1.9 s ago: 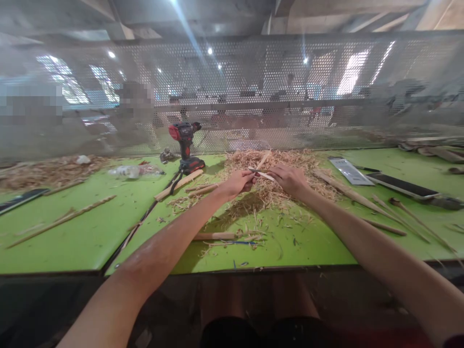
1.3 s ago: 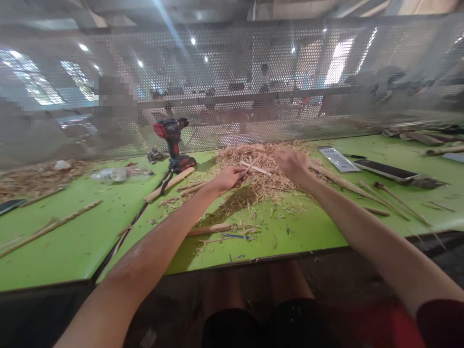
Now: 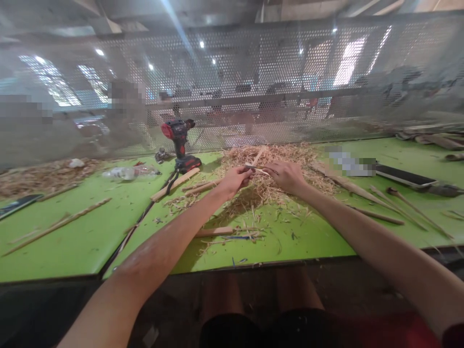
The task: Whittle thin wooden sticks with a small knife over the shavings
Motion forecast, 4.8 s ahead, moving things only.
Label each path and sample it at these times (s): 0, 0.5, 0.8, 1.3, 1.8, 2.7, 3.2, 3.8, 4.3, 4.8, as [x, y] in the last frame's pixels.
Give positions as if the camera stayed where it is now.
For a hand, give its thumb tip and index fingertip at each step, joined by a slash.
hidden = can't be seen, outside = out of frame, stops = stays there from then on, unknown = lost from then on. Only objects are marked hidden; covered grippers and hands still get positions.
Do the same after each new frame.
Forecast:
small carving knife: [258, 168] [260, 165] [263, 163] [283, 157] [302, 151] [267, 164] [281, 161] [306, 146] [277, 160] [312, 149]
right hand: [265, 166]/[263, 168] [267, 162]/[264, 162] [268, 161]/[266, 159] unknown

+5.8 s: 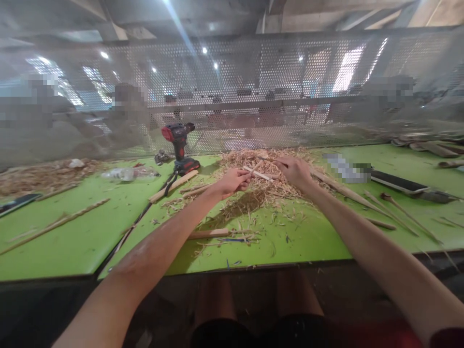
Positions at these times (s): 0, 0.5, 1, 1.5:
thin wooden stick: [253, 170] [251, 162] [245, 159] [242, 170]
small carving knife: [278, 162] [271, 162] [263, 161] [276, 157]
left hand: [255, 177]/[255, 180] [250, 176]/[249, 177] [256, 174]/[251, 170] [249, 176]/[251, 168]

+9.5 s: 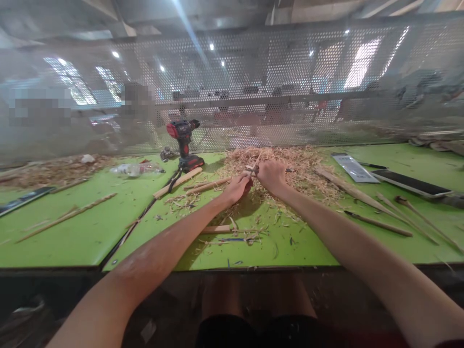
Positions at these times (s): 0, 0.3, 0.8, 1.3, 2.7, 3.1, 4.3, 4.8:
thin wooden stick: [255, 164] [256, 166] [255, 167] [258, 167] [252, 172] [251, 174] [251, 177] [257, 166]
small carving knife: [254, 170] [254, 168] [255, 168] [257, 169] [266, 165] [263, 169] hidden [271, 162]
right hand: [258, 171]/[257, 175] [259, 171]/[259, 174] [262, 167]/[261, 171] [267, 167]/[264, 169] [267, 166]/[264, 170] [266, 166]/[264, 169] [280, 169]/[278, 172] [271, 160]/[270, 164]

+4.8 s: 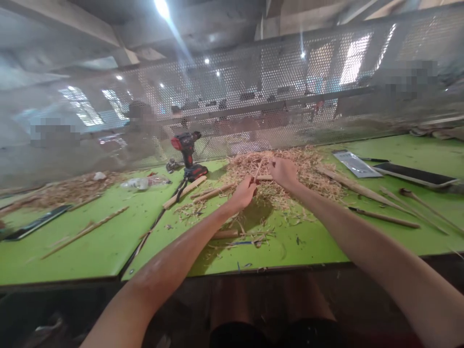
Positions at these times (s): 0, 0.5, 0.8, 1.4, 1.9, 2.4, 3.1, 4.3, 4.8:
thin wooden stick: [258, 169] [260, 170] [259, 168] [258, 174] [258, 179] stops
small carving knife: [271, 164] [261, 171] [259, 174] [258, 174] hidden hidden [259, 176] [260, 174] [264, 171]
left hand: [254, 186]/[258, 183] [261, 178]/[257, 185] [261, 175]/[255, 183] [257, 178]/[255, 184] stops
right hand: [271, 162]/[271, 166] [265, 172]/[265, 174] [263, 173]/[263, 176] [267, 169]/[265, 172] [275, 166]/[273, 169] unknown

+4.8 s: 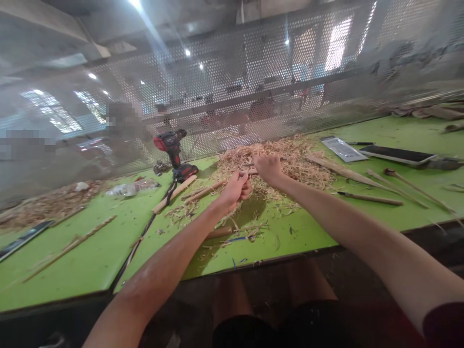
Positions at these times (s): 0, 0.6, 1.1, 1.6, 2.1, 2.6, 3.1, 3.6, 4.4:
right hand: [260, 161]/[259, 164] [263, 162]/[260, 165] [266, 156]/[266, 159] [258, 162]/[256, 167] [261, 162]/[259, 166] [266, 159]/[264, 163] [270, 160]/[269, 162] [280, 157]/[279, 160] [259, 160]/[257, 164]

